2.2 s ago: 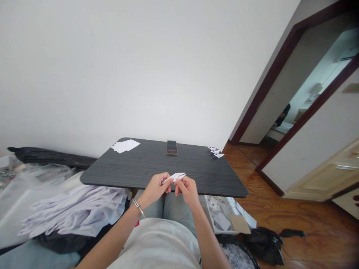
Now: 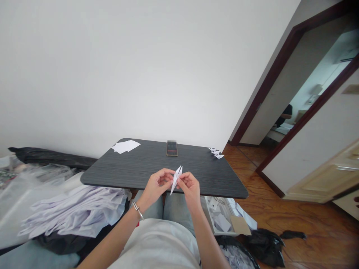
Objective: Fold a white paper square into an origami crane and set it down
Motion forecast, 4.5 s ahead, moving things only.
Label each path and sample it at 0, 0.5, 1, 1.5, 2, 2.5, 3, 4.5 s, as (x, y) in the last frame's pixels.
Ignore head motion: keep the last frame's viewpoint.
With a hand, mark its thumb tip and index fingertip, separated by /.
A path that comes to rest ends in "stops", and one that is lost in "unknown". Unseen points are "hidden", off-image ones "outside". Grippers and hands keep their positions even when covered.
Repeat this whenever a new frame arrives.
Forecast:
white folded paper crane: (177, 179) (177, 178) (179, 176) (183, 176) (186, 177) (186, 181) (185, 182) (179, 180)
left hand: (175, 182)/(175, 175) (178, 183)/(173, 184) (180, 186)/(173, 190) (176, 182)/(176, 196) (176, 179)/(174, 193) (173, 180)/(173, 179) (172, 180)/(171, 185) (174, 178)/(172, 186)
right hand: (177, 179)/(180, 179) (179, 180)/(186, 183) (176, 178)/(176, 178) (182, 175)/(180, 180) (180, 176)/(180, 181) (180, 178)/(179, 182) (183, 180)/(183, 186) (178, 178)/(178, 183)

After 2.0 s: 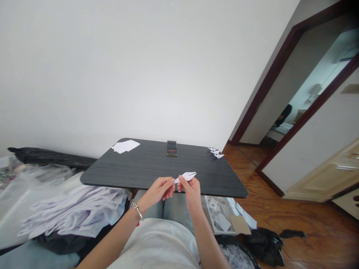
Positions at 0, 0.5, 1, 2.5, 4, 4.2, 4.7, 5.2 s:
white folded paper crane: (186, 177) (186, 181) (185, 182) (179, 180) (178, 179) (178, 178) (178, 176) (180, 176)
left hand: (176, 179)/(174, 192) (174, 180)/(173, 179) (172, 180)/(171, 185) (174, 178)/(172, 186) (169, 173)/(169, 183) (169, 172)/(170, 187) (170, 174)/(170, 184) (170, 174)/(175, 184)
right hand: (180, 176)/(180, 181) (180, 178)/(179, 182) (183, 180)/(183, 185) (178, 178)/(179, 183) (180, 177)/(179, 179) (179, 179)/(179, 179) (182, 178)/(181, 173) (182, 176)/(186, 170)

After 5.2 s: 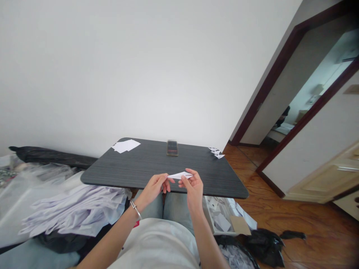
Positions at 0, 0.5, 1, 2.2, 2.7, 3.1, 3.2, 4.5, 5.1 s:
white folded paper crane: (180, 176) (179, 176) (179, 176) (178, 179) (176, 181) stops
left hand: (170, 174)/(175, 184) (169, 173)/(174, 184) (170, 174)/(170, 184) (173, 180)/(174, 181) (175, 186)/(178, 176) (175, 185)/(177, 181) (174, 183)/(175, 180) (174, 186)/(174, 182) (173, 181)/(173, 183)
right hand: (182, 176)/(186, 170) (182, 176)/(185, 171) (183, 178)/(182, 181) (183, 176)/(186, 176) (179, 177)/(180, 178) (179, 177)/(176, 178) (178, 181)/(175, 177) (176, 181)/(176, 181) (175, 181)/(176, 182)

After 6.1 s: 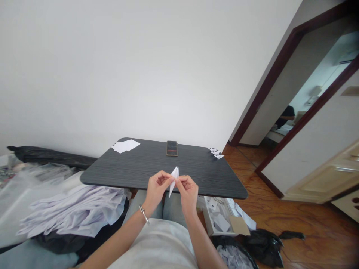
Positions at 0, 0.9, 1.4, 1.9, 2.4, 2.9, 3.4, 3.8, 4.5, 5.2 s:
right hand: (176, 179)/(177, 182) (178, 178)/(181, 173) (175, 180)/(179, 173) (177, 178)/(178, 174) (177, 179)/(175, 177) (177, 179)/(173, 177) (176, 180)/(176, 177) (177, 179)/(177, 177) (176, 181)/(174, 177) (177, 183)/(176, 182)

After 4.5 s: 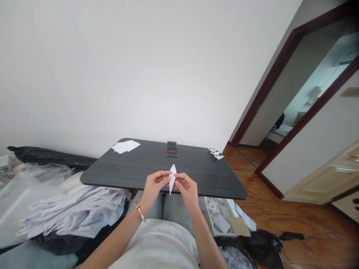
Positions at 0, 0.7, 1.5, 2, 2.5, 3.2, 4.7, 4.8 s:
left hand: (172, 178)/(173, 174) (173, 184)/(174, 181) (175, 185)/(175, 186) (175, 181)/(173, 182) (175, 181)/(171, 180) (174, 179)/(172, 180) (176, 182)/(172, 186) (177, 183)/(173, 187)
right hand: (176, 181)/(174, 177) (177, 183)/(176, 182) (178, 185)/(177, 187) (177, 181)/(178, 185) (176, 180)/(181, 182) (174, 179)/(174, 182) stops

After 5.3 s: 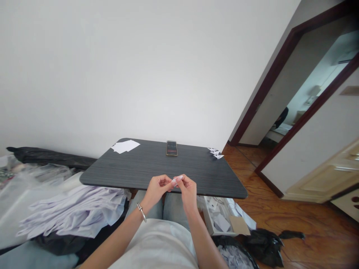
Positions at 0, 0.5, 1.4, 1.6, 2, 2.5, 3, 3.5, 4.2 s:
white folded paper crane: (176, 180) (175, 178) (174, 175) (173, 174) (174, 174) (175, 174) (175, 175) (175, 176) (175, 188)
left hand: (176, 184)/(173, 187) (175, 181)/(171, 184) (174, 179)/(174, 177) (173, 178)/(173, 176) (172, 178)/(173, 178) (172, 177)/(174, 179) (173, 180)/(173, 180) (172, 179)/(173, 180) (170, 185)/(173, 187)
right hand: (177, 178)/(174, 180) (178, 177)/(176, 174) (176, 178)/(175, 177) (175, 179)/(174, 176) (173, 181)/(174, 177) (173, 182)/(174, 177) (174, 181)/(175, 179) (177, 181)/(175, 179) (181, 187)/(176, 189)

